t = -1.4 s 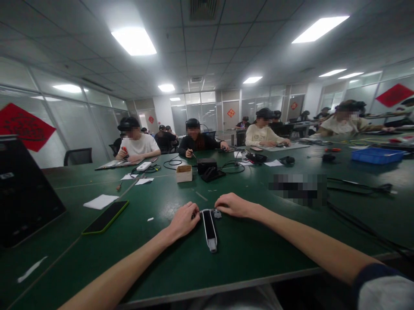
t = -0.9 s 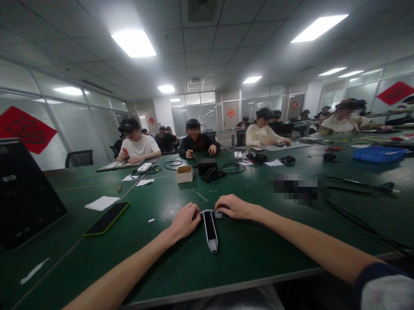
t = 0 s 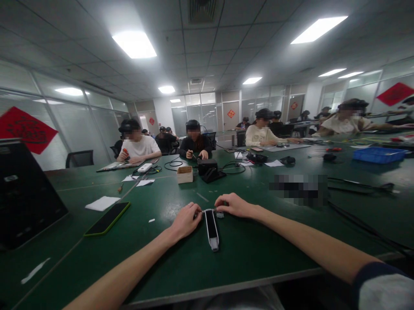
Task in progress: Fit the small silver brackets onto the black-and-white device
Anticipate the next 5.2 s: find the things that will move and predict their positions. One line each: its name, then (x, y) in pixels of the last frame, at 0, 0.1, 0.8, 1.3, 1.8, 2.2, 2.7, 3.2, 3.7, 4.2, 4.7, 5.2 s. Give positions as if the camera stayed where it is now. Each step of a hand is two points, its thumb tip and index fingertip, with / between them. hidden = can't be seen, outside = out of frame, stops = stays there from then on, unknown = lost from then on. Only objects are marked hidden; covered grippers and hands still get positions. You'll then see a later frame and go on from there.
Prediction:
left hand: (201, 213)/(201, 214) (201, 213)/(201, 214) (201, 210)/(192, 227) (198, 207)/(196, 214) (204, 214)/(205, 214) (205, 213)/(205, 210) stops
right hand: (217, 209)/(216, 207) (221, 202)/(219, 202) (223, 201)/(220, 201) (226, 202)/(224, 201) (208, 213)/(205, 215) (206, 212)/(205, 212) (210, 205)/(210, 205) (218, 200)/(214, 196) (217, 210)/(218, 211) (216, 209)/(217, 210) (233, 192)/(231, 188) (231, 200)/(228, 200)

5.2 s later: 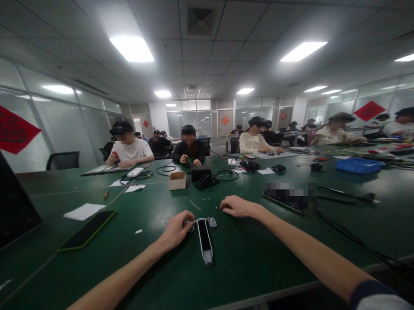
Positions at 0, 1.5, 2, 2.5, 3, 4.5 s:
right hand: (224, 209)/(221, 209) (209, 216)/(209, 218) (211, 219)/(210, 216) (210, 216)/(210, 218) (218, 205)/(214, 201) (199, 220)/(197, 219)

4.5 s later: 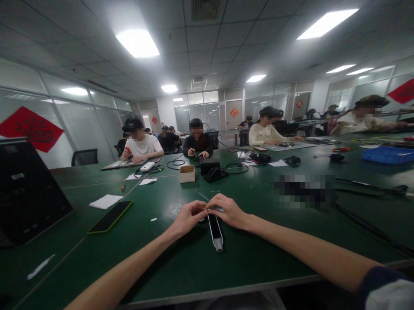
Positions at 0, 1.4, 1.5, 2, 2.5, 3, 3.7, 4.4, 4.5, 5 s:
black-and-white device: (215, 230) (215, 230) (215, 230) (215, 230) (215, 230) (215, 230) (215, 230) (215, 232) (215, 231) (236, 193)
small silver bracket: (202, 219) (202, 217) (202, 217) (202, 216) (202, 216) (202, 217) (201, 218) (201, 217) (201, 216) (224, 185)
left hand: (208, 212)/(209, 207) (203, 212)/(204, 214) (203, 213)/(203, 214) (203, 213)/(202, 214) (203, 213)/(202, 214) (199, 210)/(201, 212) stops
right hand: (209, 211)/(207, 210) (219, 212)/(220, 211) (220, 212)/(220, 211) (220, 212)/(220, 211) (220, 211)/(220, 209) (221, 210)/(221, 210) (221, 207)/(220, 208) (204, 221)/(209, 213) (206, 222)/(210, 214) (229, 188)/(233, 183)

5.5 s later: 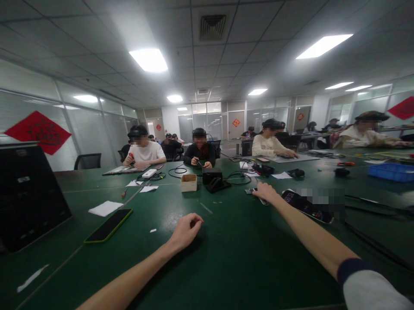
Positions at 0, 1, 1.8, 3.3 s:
black-and-white device: (247, 201) (258, 193) (259, 194) (263, 195)
small silver bracket: (237, 194) (249, 190) stops

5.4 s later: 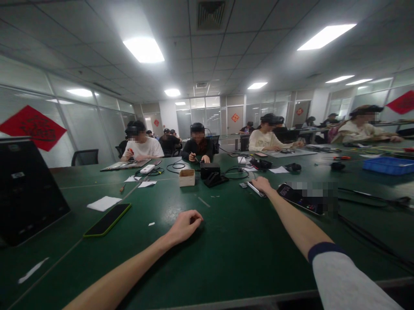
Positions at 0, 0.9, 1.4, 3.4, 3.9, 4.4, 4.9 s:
black-and-white device: hidden (256, 189) (258, 190) (254, 181) (257, 182) (247, 189) (218, 226)

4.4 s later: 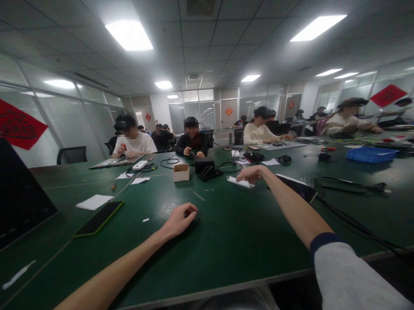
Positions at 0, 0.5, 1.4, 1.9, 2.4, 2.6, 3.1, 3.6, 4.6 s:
black-and-white device: (240, 182) (212, 220) (204, 229) stops
small silver bracket: (231, 179) (231, 179) (231, 179) (231, 179) (231, 179) (231, 179) hidden hidden (222, 205)
right hand: (234, 187)/(237, 186) (204, 224)/(212, 218) (237, 171)/(246, 170) (234, 169)/(242, 169) (232, 171)/(238, 171) (229, 175)/(234, 172) (225, 179)/(228, 173) (224, 180)/(226, 175) (221, 202)/(219, 197)

